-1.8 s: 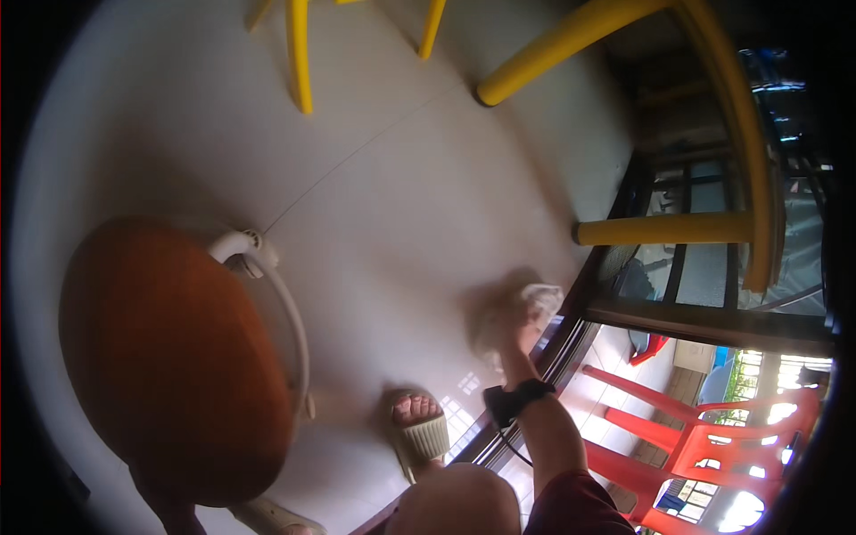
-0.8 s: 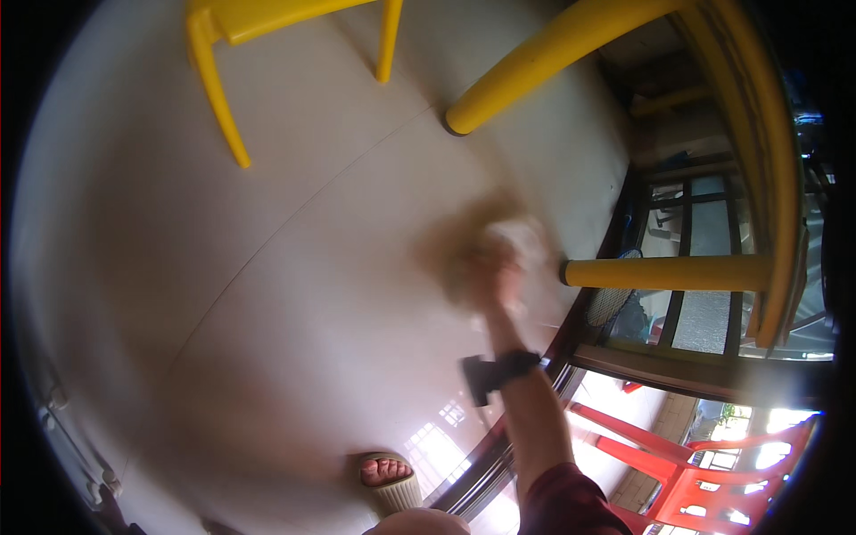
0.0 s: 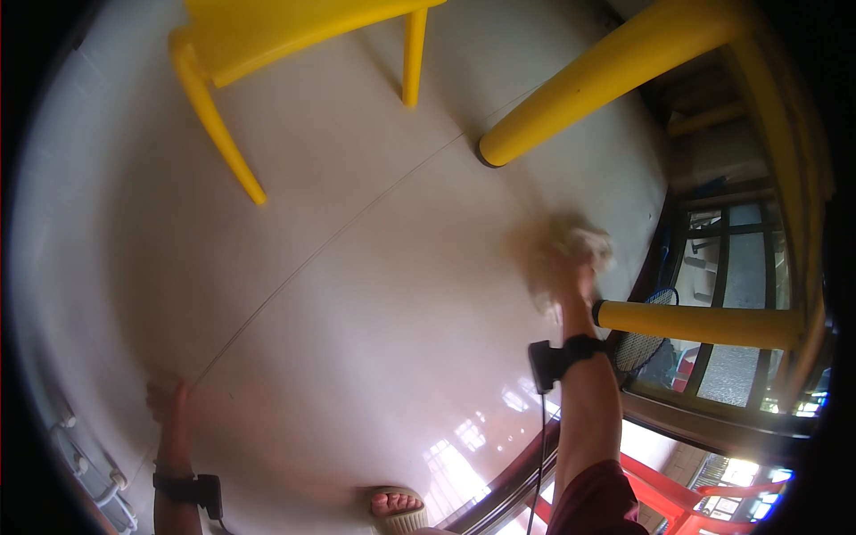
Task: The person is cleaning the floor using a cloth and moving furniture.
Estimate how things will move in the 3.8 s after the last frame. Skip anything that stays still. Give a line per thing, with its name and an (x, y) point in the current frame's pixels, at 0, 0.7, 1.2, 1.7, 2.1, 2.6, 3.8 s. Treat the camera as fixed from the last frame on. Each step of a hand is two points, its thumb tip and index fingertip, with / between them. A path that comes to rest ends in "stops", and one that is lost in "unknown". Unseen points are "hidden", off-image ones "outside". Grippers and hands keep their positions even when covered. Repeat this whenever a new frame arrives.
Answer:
white cleaning cloth: (572, 265) (492, 385) (400, 406) (496, 449) (291, 379) (228, 419) (208, 381)
left hand: (161, 390)/(152, 387) (163, 403)/(156, 391) (170, 404)/(164, 395) (176, 431)/(146, 411) unknown
right hand: (546, 246)/(563, 238) (523, 395)/(517, 356) (381, 446)/(382, 422) (494, 455)/(509, 435) (287, 423)/(284, 383) (270, 455)/(227, 445) (251, 387)/(217, 398)

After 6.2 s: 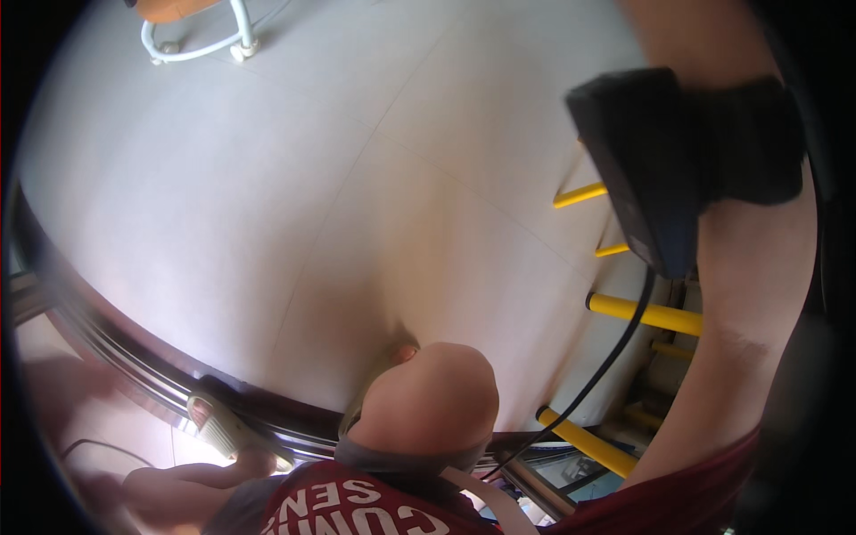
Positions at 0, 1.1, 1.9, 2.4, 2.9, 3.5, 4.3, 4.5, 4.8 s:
white cleaning cloth: hidden (365, 13) outside (141, 52) (181, 75) (136, 345) (219, 165) (222, 151) (277, 122)
black wrist camera with strap and cable: (669, 158) (669, 158) (669, 158) (669, 158) (669, 158) (669, 158) (669, 158) (669, 158) (590, 333)
left hand: (201, 494)/(200, 396) (457, 497)/(463, 476) (514, 157)/(535, 170) (375, 47)/(441, 39) (264, 179)/(279, 181) (370, 287)/(405, 239) (378, 419)/(403, 379) (387, 405)/(402, 377) (409, 402)/(408, 354)
right hand: (671, 140)/(683, 54) outside (471, 206)/(518, 209) (134, 27)/outside (135, 62)/outside (80, 308)/(42, 184) (152, 151)/(181, 55) (170, 130)/(199, 45) (210, 118)/(244, 33)

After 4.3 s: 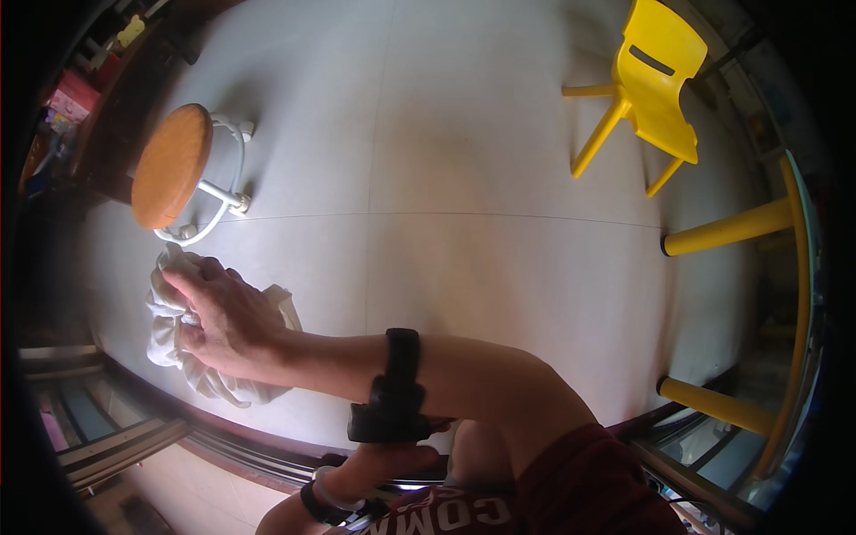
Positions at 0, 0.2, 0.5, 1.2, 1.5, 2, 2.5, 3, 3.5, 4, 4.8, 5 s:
white cleaning cloth: (214, 328) (212, 320) (232, 289) (250, 268) (254, 259) (267, 286) (276, 253) (279, 292) (394, 263) (380, 275) stops
black wrist camera with strap and cable: (393, 399) (393, 399) (396, 386) (395, 377) (396, 372) (394, 364) (405, 343) (449, 333) (449, 333) (449, 333) (441, 443) (455, 445)
left hand: (430, 451)/(443, 414) (432, 439)/(441, 412) (409, 436)/(416, 396) (397, 421)/(413, 392) (386, 416)/(415, 396) (380, 402)/(412, 383) (419, 385)/(434, 358) (373, 432)/(383, 416) (386, 417)/(392, 397) (385, 399)/(389, 381) (386, 371)/(385, 372) (372, 371)/(367, 377)
right hand: (191, 326)/(176, 273) (194, 312)/(181, 261) (212, 293)/(198, 242) (228, 289)/(202, 242) (231, 305)/(207, 286) (271, 343)/(249, 335) (269, 304)/(244, 298) (265, 341)/(245, 334) (384, 293)/(368, 279) (342, 274)/(337, 264) (342, 430)/(333, 416) (342, 461)/(331, 447)

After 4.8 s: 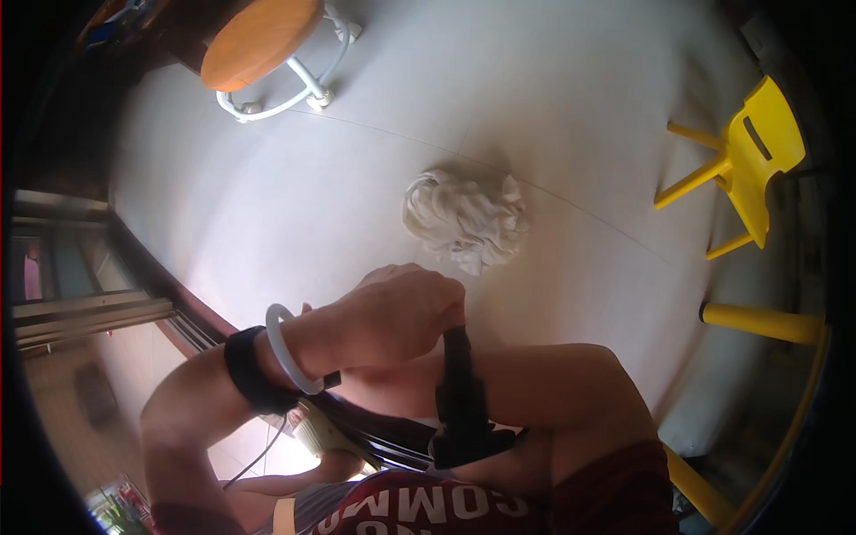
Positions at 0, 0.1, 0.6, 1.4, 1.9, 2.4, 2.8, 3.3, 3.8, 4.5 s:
black wrist camera with strap and cable: (463, 412) (476, 419) (496, 367) (492, 298) (484, 287) (451, 272) (423, 276) (392, 279) (450, 188) outside
left hand: (449, 311)/(444, 312) (431, 307)/(419, 312) (448, 340)/(459, 338) (490, 323)/(464, 268) (464, 302)/(453, 266) (443, 281)/(426, 259) (417, 270)/(398, 261) (392, 272)/(379, 257) (448, 177)/(417, 174) outside
right hand: (348, 362)/(344, 344) (338, 397)/(331, 377) (256, 255)/(259, 251) (402, 190)/(396, 179) (418, 209)/(417, 194) (397, 230)/(398, 216) (401, 256)/(403, 238) (412, 297)/(409, 296) (562, 188)/(531, 133) (219, 333)/(233, 308)

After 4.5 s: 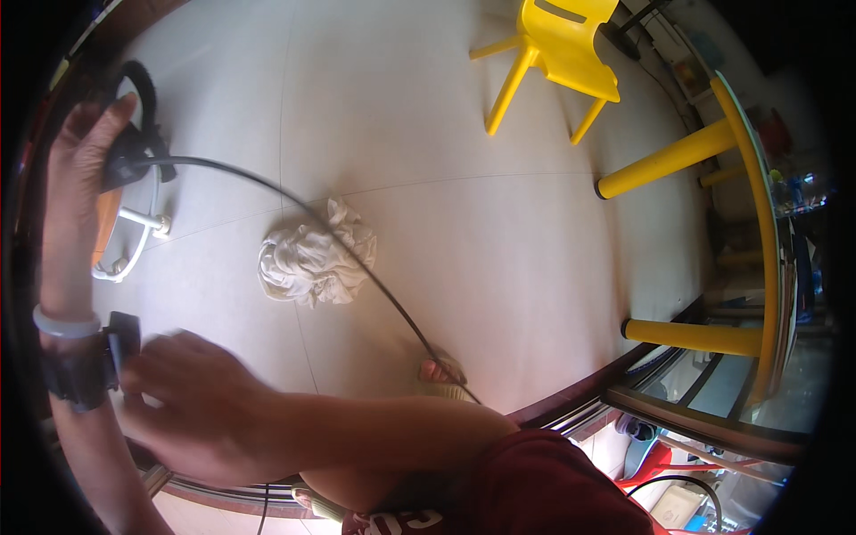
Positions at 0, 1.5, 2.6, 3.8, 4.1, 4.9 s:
black wrist camera with strap and cable: (131, 140) (288, 288) (341, 286) (434, 350) (442, 360) (430, 367)
left hand: (130, 102)/(119, 113) (294, 300)/(275, 285) (346, 308)/(324, 284) (429, 373)/(406, 351) (394, 353)/(413, 330) (397, 306)/(391, 310)
right hand: (158, 438)/(152, 418) (357, 300)/(336, 286) (341, 287)/(329, 249) (262, 259)/(258, 261) (286, 458)/(267, 437) (367, 494)/(356, 488)

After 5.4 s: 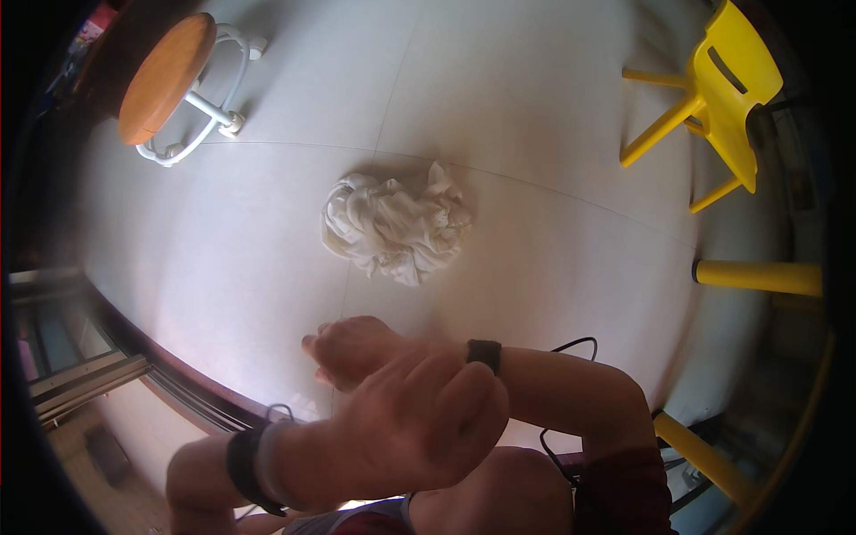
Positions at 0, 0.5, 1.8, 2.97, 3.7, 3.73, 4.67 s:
white cleaning cloth: (396, 223) (396, 223) (396, 223) (396, 213) (622, 390) (622, 380) (502, 262)
black wrist camera with strap and cable: (483, 361) (541, 302) (531, 302) (580, 458) stops
left hand: (458, 424)/(489, 394) (459, 393)/(475, 361) (528, 348)/(534, 316) (417, 401)/(437, 357) (366, 244)/(328, 221) (371, 245)/(327, 223) unknown
right hand: (327, 382)/(331, 364) (371, 143)/(372, 138) (467, 108)/(462, 113) (394, 267)/(364, 222) (620, 382)/(633, 392) (607, 365)/(625, 374) (496, 277)/(480, 263)

